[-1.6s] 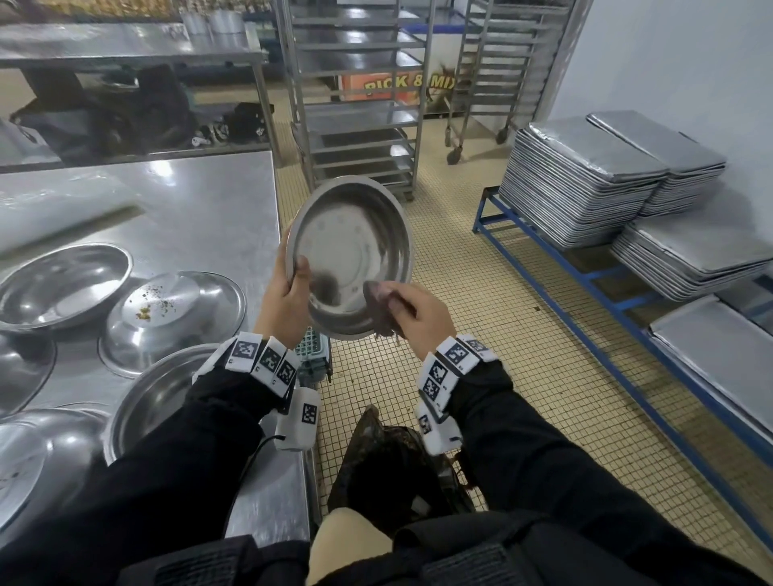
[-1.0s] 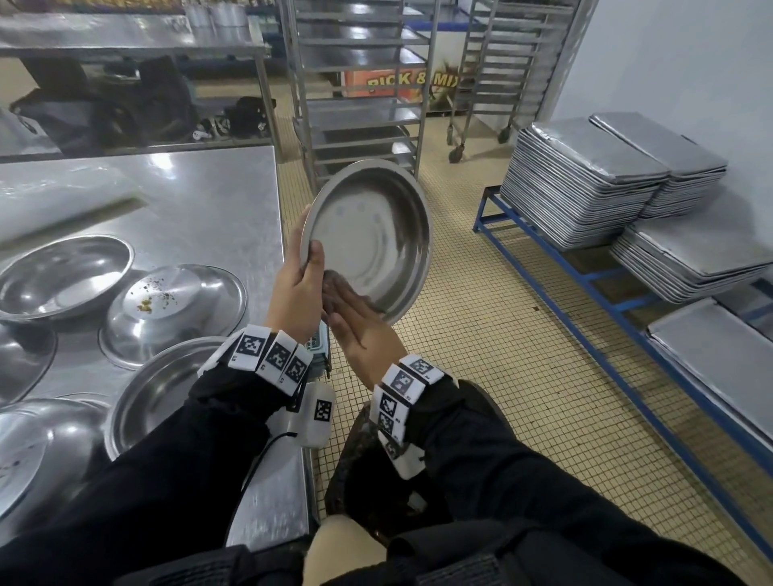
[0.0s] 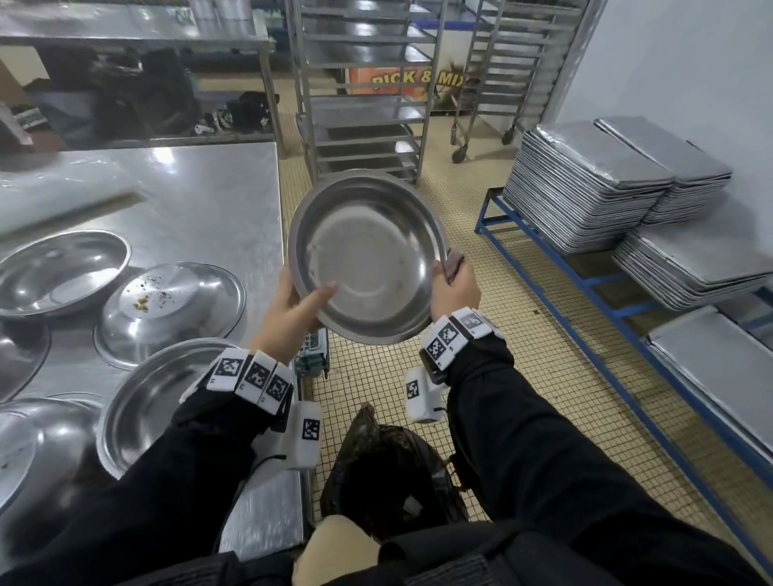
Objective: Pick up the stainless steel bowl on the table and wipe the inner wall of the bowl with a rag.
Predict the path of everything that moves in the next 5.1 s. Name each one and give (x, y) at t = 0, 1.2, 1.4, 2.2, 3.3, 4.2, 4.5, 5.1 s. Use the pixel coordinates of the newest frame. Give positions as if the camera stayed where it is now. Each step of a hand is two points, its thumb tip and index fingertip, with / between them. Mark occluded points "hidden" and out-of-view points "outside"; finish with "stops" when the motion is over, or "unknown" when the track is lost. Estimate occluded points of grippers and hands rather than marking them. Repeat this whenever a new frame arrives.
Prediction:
stainless steel bowl: (368, 257) (367, 268) (366, 268) (362, 277) (336, 285) (350, 321) (355, 270) (322, 296)
grayish-pink rag: (453, 262) (349, 313) (380, 309) (447, 269) (346, 319) (420, 274) (438, 282) (382, 310)
left hand: (336, 285)/(324, 262) (318, 262)/(317, 247) (320, 255)/(324, 245) (317, 286)/(287, 248) (280, 269)/(287, 254) (291, 278)/(310, 299) (308, 287)/(307, 268) (278, 296)/(284, 287)
right hand: (435, 260)/(438, 264) (342, 341)/(334, 315) (373, 336)/(369, 309) (436, 271)/(440, 270) (335, 350)/(329, 325) (413, 284)/(420, 282) (427, 283)/(434, 284) (376, 322)/(380, 301)

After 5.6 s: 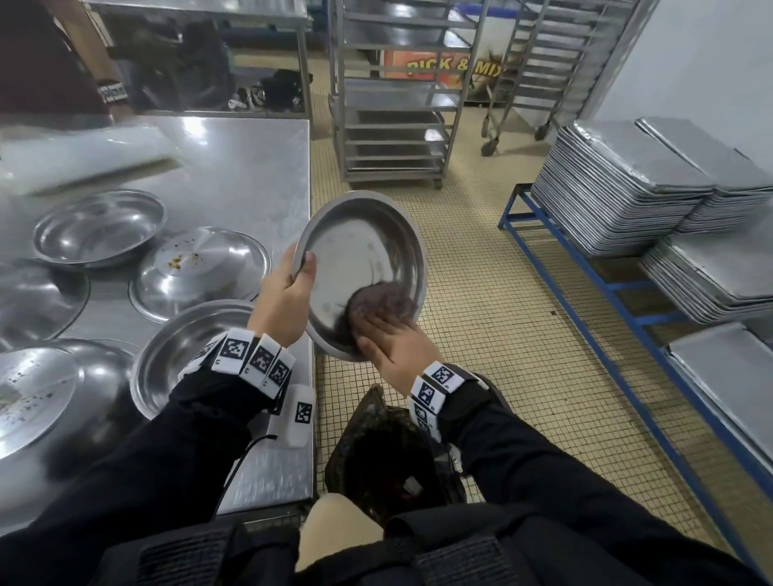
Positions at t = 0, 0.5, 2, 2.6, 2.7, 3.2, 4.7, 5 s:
stainless steel bowl: (360, 274) (378, 283) (386, 246) (371, 236) (369, 229) (356, 247) (378, 252) (373, 240)
grayish-pink rag: (379, 304) (431, 276) (474, 258) (461, 242) (457, 237) (447, 224) (471, 222) (467, 243)
left hand: (312, 247)/(324, 253) (331, 249)/(345, 256) (335, 248)/(331, 253) (306, 239)/(316, 242) (313, 230)/(310, 238) (279, 231)/(313, 232) (308, 207)/(340, 212) (304, 229)/(335, 236)
right hand: (357, 336)/(349, 311) (415, 307)/(420, 275) (460, 251)/(464, 251) (445, 239)/(449, 241) (442, 236)/(446, 238) (434, 225)/(433, 230) (457, 227)/(453, 230) (450, 247)/(455, 242)

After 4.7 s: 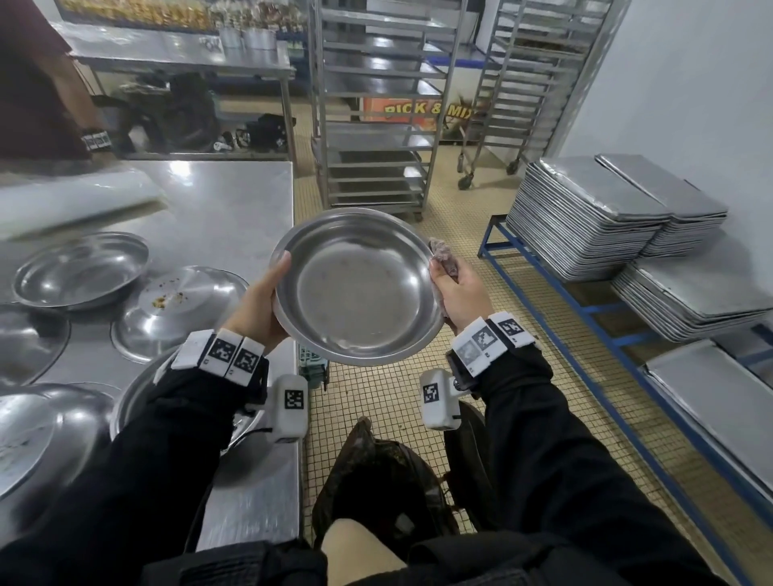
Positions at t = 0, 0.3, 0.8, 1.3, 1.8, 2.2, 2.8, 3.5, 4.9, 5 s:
stainless steel bowl: (359, 286) (353, 275) (358, 299) (360, 295) (399, 336) (389, 318) (375, 308) (364, 317) (374, 346) (379, 353)
grayish-pink rag: (443, 256) (441, 275) (446, 291) (404, 331) (465, 287) (420, 331) (417, 316) (418, 316) (448, 311) (454, 316)
left hand: (291, 247)/(322, 250) (288, 267)/(318, 272) (298, 269)/(326, 278) (312, 277)/(305, 280) (365, 288)/(373, 306) (341, 283)/(359, 293) (317, 271)/(337, 280) (304, 280)/(322, 297) (320, 295)/(338, 311) (327, 309)/(340, 319)
right hand: (431, 261)/(427, 263) (425, 279)/(430, 274) (432, 293)/(431, 290) (408, 336)/(405, 324) (463, 286)/(457, 292) (410, 342)/(425, 305) (403, 338)/(421, 298) (397, 341)/(412, 302) (451, 316)/(441, 309) (453, 317)/(445, 313)

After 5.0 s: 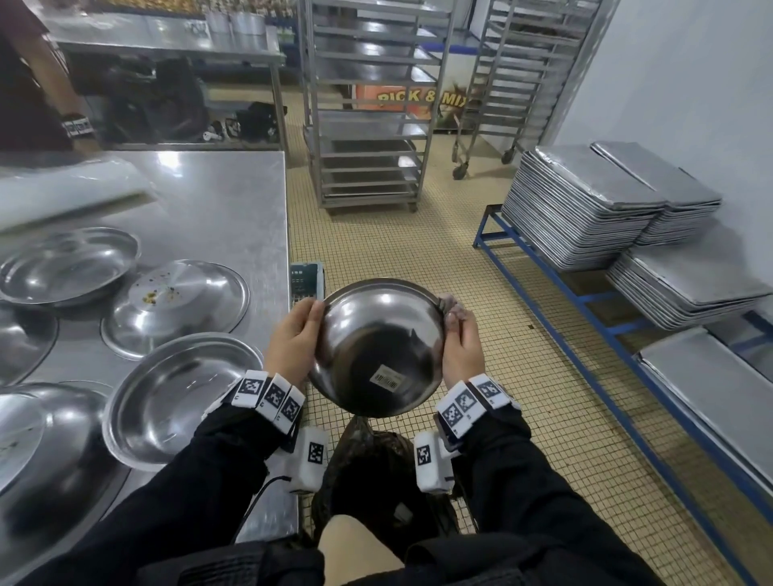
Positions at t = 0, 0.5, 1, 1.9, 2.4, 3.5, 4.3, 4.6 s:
stainless steel bowl: (377, 347) (376, 366) (370, 348) (388, 319) (385, 361) (372, 337) (400, 361) (392, 359)
grayish-pink rag: (452, 308) (414, 298) (396, 279) (465, 297) (431, 301) (413, 268) (463, 303) (430, 291)
left hand: (323, 303)/(336, 313) (354, 301)/(355, 324) (357, 280)/(345, 319) (330, 265)/(340, 297) (362, 308)/(368, 308) (355, 276)/(359, 304) (357, 312)/(365, 325) (379, 293)/(380, 313)
right hand: (451, 310)/(443, 306) (418, 301)/(417, 298) (396, 306)/(397, 278) (468, 304)/(460, 290) (426, 302)/(428, 306) (398, 303)/(405, 269) (457, 301)/(452, 304) (432, 293)/(425, 292)

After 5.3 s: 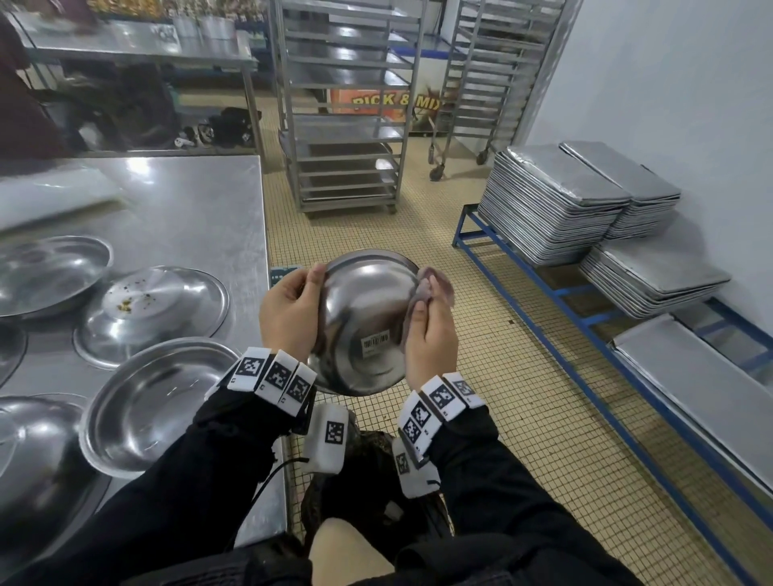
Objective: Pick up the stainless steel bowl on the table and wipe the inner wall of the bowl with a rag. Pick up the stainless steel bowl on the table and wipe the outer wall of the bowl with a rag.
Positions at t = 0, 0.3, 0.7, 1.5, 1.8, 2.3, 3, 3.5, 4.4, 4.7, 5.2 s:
stainless steel bowl: (366, 321) (365, 321) (378, 324) (373, 339) (381, 327) (369, 329) (383, 322) (279, 308) outside outside outside
grayish-pink rag: (430, 288) (413, 253) (454, 302) (409, 279) (438, 280) (410, 260) (435, 353) (362, 360) hidden hidden hidden
left hand: (323, 261)/(336, 283) (338, 261)/(347, 286) (318, 273)/(333, 290) (354, 277)/(350, 306) (341, 272)/(338, 307) (342, 269)/(347, 299) (336, 307)/(333, 311) (213, 348)/(209, 326) outside outside outside
right hand: (414, 298)/(421, 273) (402, 274)/(403, 253) (455, 301)/(442, 293) (409, 298)/(412, 277) (434, 301)/(431, 284) (402, 286)/(402, 269) (430, 329)/(426, 328) (347, 318)/(350, 324) outside outside outside

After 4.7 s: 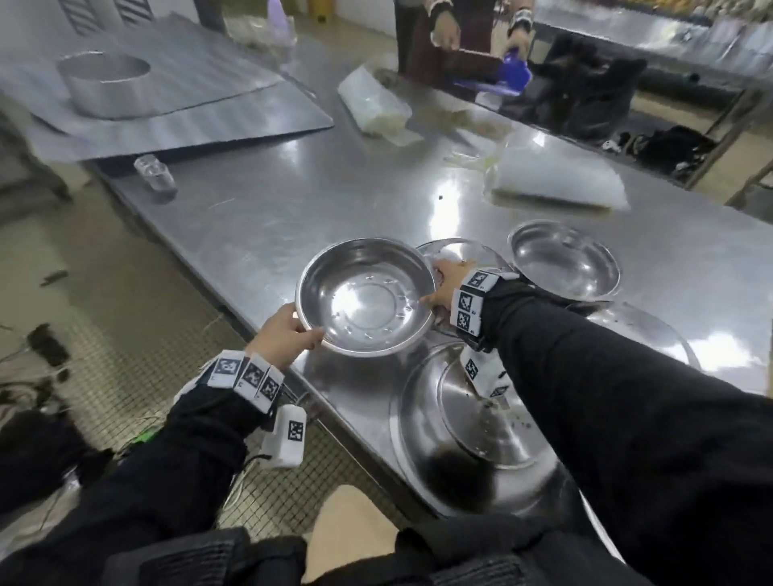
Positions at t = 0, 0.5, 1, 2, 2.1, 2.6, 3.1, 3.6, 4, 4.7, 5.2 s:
stainless steel bowl: (367, 296) (349, 300) (361, 297) (361, 297) (361, 297) (361, 297) (361, 297) (361, 297) (361, 297) hidden hidden
grayish-pink rag: hidden hidden (462, 267) (514, 278) (515, 277) (512, 279) (512, 233) (689, 271) outside outside outside
stainless steel bowl with crumbs: (466, 263) (466, 263) (466, 263) (464, 276) (464, 276) (457, 266) (450, 226) (584, 249) outside outside outside
left hand: (325, 333)/(312, 314) (311, 327)/(290, 307) (367, 273)/(351, 254) (440, 256)/(421, 249) (441, 256)/(421, 251) (446, 227)/(427, 233) (432, 184)/(416, 197) (562, 187)/(541, 209) outside/(762, 380) outside outside
right hand: (412, 304)/(421, 280) (391, 312)/(414, 299) (458, 260)/(463, 264) (503, 275)/(516, 286) (505, 272)/(519, 283) (497, 272)/(511, 281) (503, 229)/(519, 223) (674, 261)/(687, 260) outside outside outside

